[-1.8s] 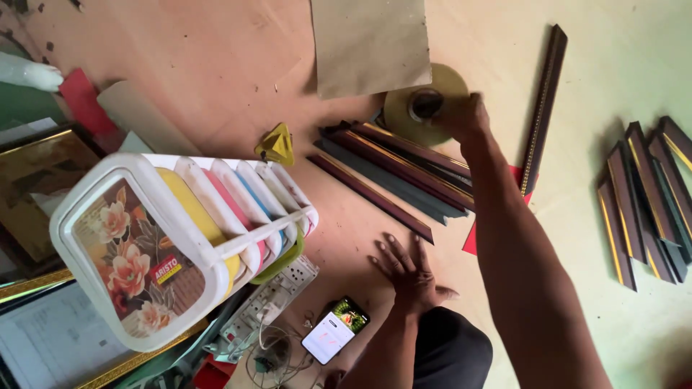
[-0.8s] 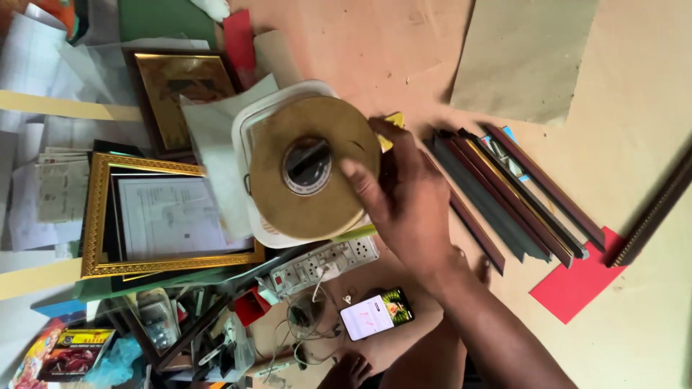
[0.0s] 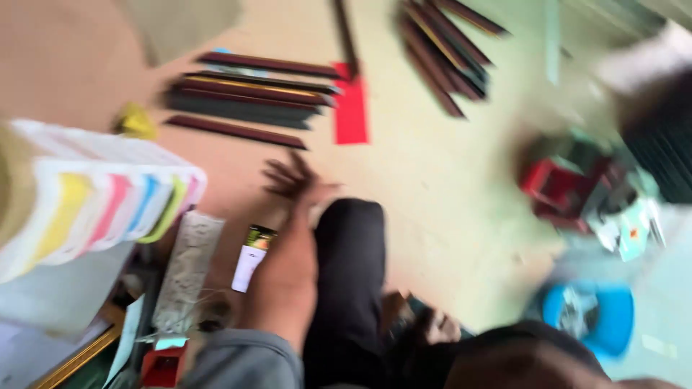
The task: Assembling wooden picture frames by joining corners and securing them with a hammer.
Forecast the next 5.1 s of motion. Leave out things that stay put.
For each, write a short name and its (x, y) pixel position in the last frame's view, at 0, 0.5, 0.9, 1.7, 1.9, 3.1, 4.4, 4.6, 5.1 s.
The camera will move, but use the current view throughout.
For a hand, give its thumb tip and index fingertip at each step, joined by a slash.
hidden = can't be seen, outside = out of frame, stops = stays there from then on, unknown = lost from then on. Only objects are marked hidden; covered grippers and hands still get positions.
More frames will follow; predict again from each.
long maroon frame molding: (236, 132) (236, 132) (210, 128) (464, 240) (479, 269) (442, 294) (461, 273) (455, 272) (462, 269)
short maroon frame molding: (431, 73) (431, 73) (431, 73) (431, 73) (431, 73) (492, 211) (461, 221) (461, 221) (469, 220)
left hand: (343, 184)/(306, 161) (221, 176)/(211, 149) (245, 139)/(241, 125) (474, 192)/(473, 183) (427, 126)/(443, 115) (466, 240)/(465, 233) (456, 282)/(436, 255) (461, 278)/(433, 257) (465, 265)/(441, 254)

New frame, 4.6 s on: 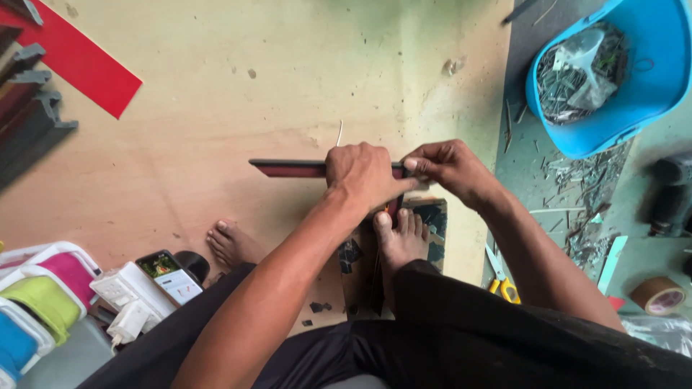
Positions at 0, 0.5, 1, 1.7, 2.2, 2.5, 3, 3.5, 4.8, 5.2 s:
short maroon frame molding: (327, 170) (330, 167) (330, 167) (328, 168) (324, 166) (323, 165) (327, 165) (330, 163) (346, 185) (373, 207)
wooden-handled hammer: hidden (531, 296) (531, 296) (531, 296) (531, 296) (531, 296) (531, 296) (531, 296) (539, 297) (534, 265)
small steel nail: hidden hidden hidden (437, 141) (402, 162) (399, 160) (404, 162) (416, 167) stops
left hand: (419, 194)/(371, 187) (417, 174)/(380, 176) (417, 175)/(374, 183) (415, 180)/(376, 183) (415, 184)/(379, 187) (416, 187)/(380, 186) (414, 187)/(378, 184) (414, 184)/(375, 184) (393, 182)/(358, 180) (415, 197)/(384, 190)
right hand: (408, 163)/(402, 170) (594, 103)/(606, 97) (578, 104)/(589, 106) (453, 130)/(446, 124) (407, 158)/(407, 160) (407, 158)/(408, 156) (412, 170)/(403, 148) (408, 172)/(403, 171) (510, 305)/(542, 305) unknown

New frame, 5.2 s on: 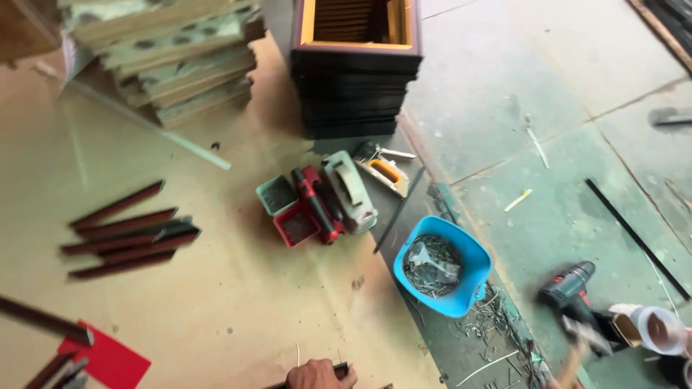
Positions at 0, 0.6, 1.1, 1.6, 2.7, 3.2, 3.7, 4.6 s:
short maroon frame molding: (303, 381) (288, 377) (296, 379) outside (307, 383) (306, 381) outside (291, 379)
wooden-handled hammer: outside (374, 311) (392, 295) (348, 278) (365, 324) stops
left hand: (349, 371)/(327, 376) (349, 359)/(330, 376) (355, 349)/(336, 367) (354, 355)/(335, 363) (350, 367)/(347, 362) (360, 370)/(353, 373) (343, 372)/(337, 366) (342, 370)/(331, 373)

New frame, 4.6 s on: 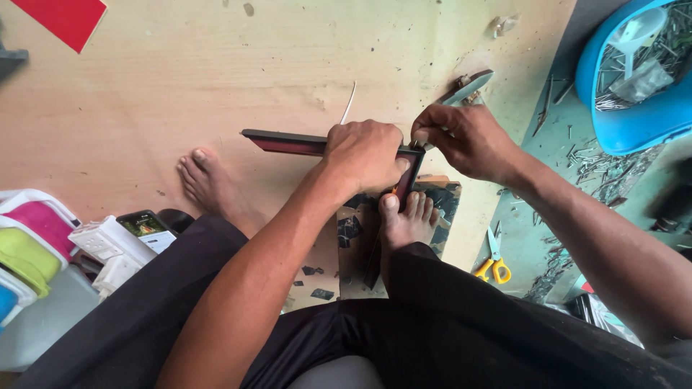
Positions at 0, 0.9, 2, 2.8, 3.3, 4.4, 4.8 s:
long maroon frame molding: (404, 189) (404, 189) hidden hidden (353, 172) outside outside
short maroon frame molding: (329, 146) (324, 148) (327, 142) (322, 162) (269, 59) outside outside
wooden-handled hammer: (476, 103) (476, 103) hidden (466, 116) (443, 152) stops
left hand: (404, 167)/(385, 158) (420, 185)/(370, 166) (426, 171)/(381, 172) (406, 166)/(374, 168) (383, 64)/(352, 52) outside outside
right hand: (418, 134)/(418, 129) (481, 167)/(507, 132) unknown

